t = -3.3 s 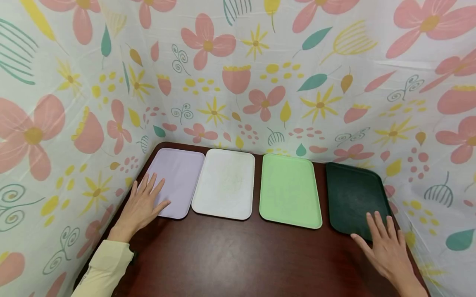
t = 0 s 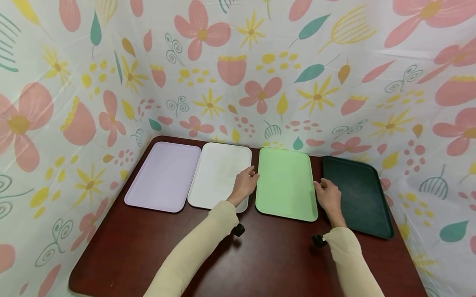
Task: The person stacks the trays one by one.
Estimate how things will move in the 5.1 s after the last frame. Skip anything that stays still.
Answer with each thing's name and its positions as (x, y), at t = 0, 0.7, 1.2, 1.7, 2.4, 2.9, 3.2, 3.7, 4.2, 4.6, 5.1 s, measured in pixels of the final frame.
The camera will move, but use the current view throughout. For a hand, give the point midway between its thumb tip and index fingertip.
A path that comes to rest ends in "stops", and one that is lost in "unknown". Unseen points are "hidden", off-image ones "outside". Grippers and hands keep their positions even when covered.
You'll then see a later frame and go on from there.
light green tray: (286, 183) (287, 184) (286, 184) (286, 189) (286, 196) (285, 201) (285, 206) (285, 213) (284, 219) (283, 224) (283, 229)
left hand: (264, 169) (270, 175) (270, 180) (267, 186) (267, 192) (267, 195) (266, 201) (263, 208) (260, 215) (258, 218) (259, 224)
right hand: (327, 180) (322, 183) (322, 184) (322, 195) (326, 203) (325, 209) (325, 213) (323, 214) (322, 220) (322, 226) (322, 232)

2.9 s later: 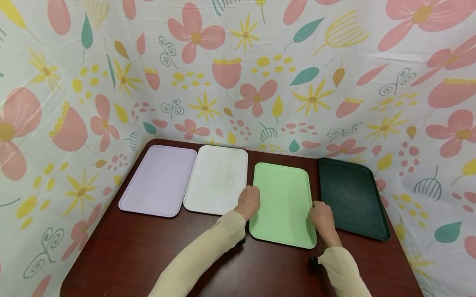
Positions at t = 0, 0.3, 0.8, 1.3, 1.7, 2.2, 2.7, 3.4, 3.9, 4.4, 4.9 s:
light green tray: (282, 204) (282, 209) (281, 216) (280, 222) (279, 226) (280, 231) (280, 232) (281, 235) (273, 234) stops
left hand: (263, 198) (262, 203) (260, 211) (256, 218) (255, 222) (255, 227) (256, 226) (257, 226) (258, 223) (254, 219) (241, 211)
right hand: (321, 211) (321, 216) (319, 216) (319, 222) (319, 228) (319, 234) (319, 235) (320, 234) (319, 234) (317, 230) (318, 223)

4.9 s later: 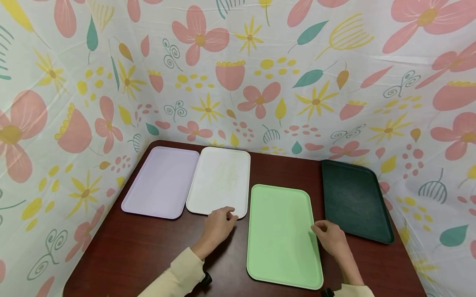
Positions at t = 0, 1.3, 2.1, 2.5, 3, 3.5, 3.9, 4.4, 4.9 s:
left hand: (244, 213) (214, 195) (199, 188) (195, 183) (195, 179) (197, 178) stops
right hand: (322, 225) (302, 195) (276, 177) (264, 173) (255, 175) (255, 181) (257, 180) (258, 177) (258, 173)

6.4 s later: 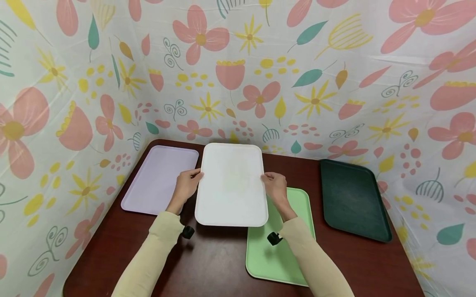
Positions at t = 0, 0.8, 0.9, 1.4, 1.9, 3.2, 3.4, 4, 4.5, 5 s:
white tray: (232, 183) (244, 189) (247, 190) (257, 196) (266, 203) (284, 223) (285, 225) (285, 229) stops
left hand: (210, 170) (222, 174) (224, 175) (233, 180) (242, 186) (260, 204) (262, 206) (262, 210) (261, 212) (261, 215)
right hand: (270, 174) (284, 180) (286, 181) (297, 188) (307, 195) (324, 214) (325, 216) (325, 221) (323, 224) (323, 225)

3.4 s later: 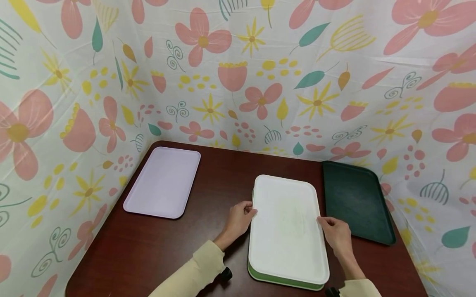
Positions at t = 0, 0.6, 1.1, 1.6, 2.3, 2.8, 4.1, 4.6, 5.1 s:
left hand: (264, 207) (264, 212) (263, 214) stops
right hand: (328, 218) (327, 223) (325, 226) stops

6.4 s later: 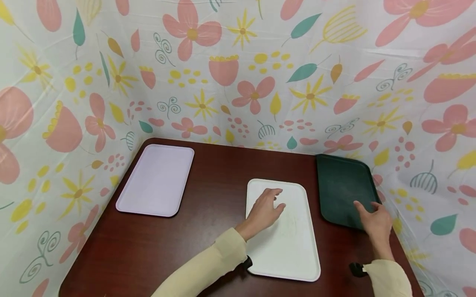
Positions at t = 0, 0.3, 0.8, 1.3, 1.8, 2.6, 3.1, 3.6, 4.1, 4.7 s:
dark green tray: (349, 192) (349, 192) (349, 192) (349, 193) (349, 193) (344, 191) (341, 193) (328, 197) (317, 200) (301, 205)
left hand: (292, 197) (305, 199) (308, 201) (311, 201) (312, 199) (316, 181) (314, 180) (303, 183) (293, 187) (277, 193)
right hand: (374, 202) (383, 200) (386, 205) (387, 209) (389, 215) (389, 208) (384, 209) (373, 204) (358, 202) (341, 204)

